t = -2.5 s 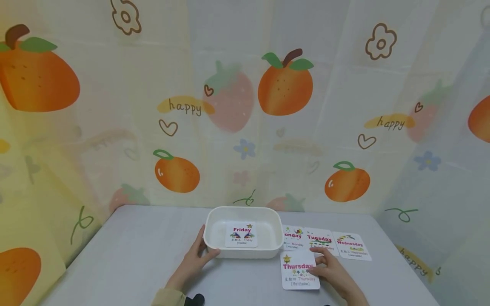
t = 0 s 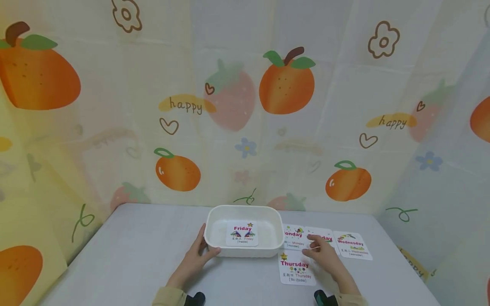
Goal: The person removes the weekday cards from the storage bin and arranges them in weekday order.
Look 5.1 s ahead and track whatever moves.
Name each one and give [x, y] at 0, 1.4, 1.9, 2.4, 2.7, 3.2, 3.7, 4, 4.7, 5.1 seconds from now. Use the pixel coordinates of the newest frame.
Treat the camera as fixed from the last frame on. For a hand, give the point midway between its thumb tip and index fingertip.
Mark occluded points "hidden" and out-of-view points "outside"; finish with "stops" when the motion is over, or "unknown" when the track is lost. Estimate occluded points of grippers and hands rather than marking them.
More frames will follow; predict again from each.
right hand: [299, 243] [256, 216] [248, 223] [246, 226] [246, 227] [246, 228] stops

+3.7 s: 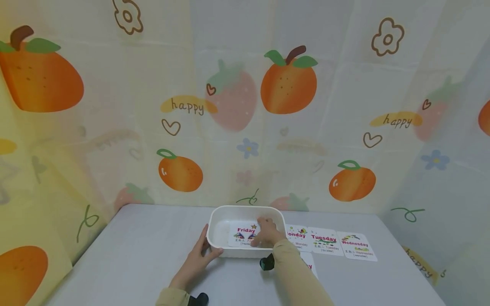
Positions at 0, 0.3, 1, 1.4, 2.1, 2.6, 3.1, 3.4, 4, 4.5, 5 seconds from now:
Friday card: [246, 235] [246, 235] [246, 235] [245, 237] [244, 237] [244, 237] [245, 235] [245, 233] [246, 231] [248, 228] [252, 226]
right hand: [249, 230] [250, 232] [249, 232] [248, 232] [247, 233] [248, 234] [249, 232] [251, 229] [253, 224] [253, 220] [257, 218]

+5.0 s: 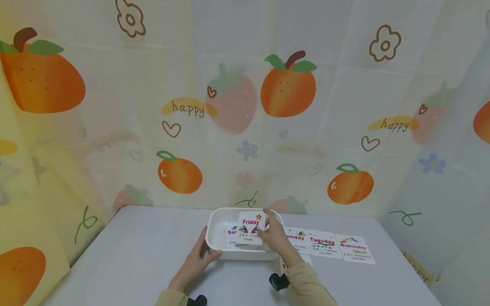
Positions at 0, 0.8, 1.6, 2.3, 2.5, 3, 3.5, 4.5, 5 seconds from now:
Friday card: [251, 228] [270, 236] [307, 265] [328, 277] [331, 276] stops
right hand: [256, 220] [278, 228] [313, 254] [334, 267] [336, 267] stops

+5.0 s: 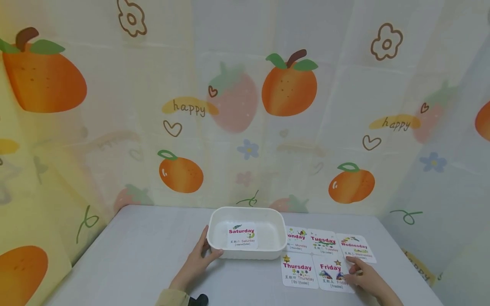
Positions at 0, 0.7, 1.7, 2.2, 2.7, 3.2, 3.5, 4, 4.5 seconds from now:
right hand: [340, 267] [315, 239] [268, 226] [253, 226] [250, 230] [249, 230] [248, 230] [249, 234] [250, 237]

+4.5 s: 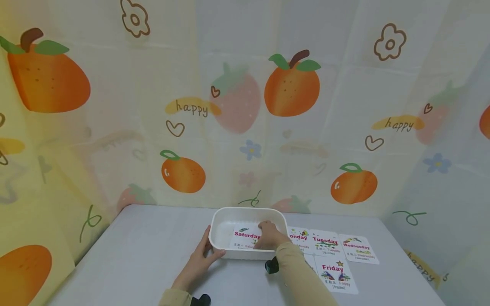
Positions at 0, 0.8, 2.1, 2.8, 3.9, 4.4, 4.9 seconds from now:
Saturday card: [247, 238] [249, 232] [262, 220] [285, 229] [356, 276] [378, 283] [373, 282]
right hand: [252, 237] [254, 226] [268, 213] [294, 223] [361, 266] [383, 275] [379, 273]

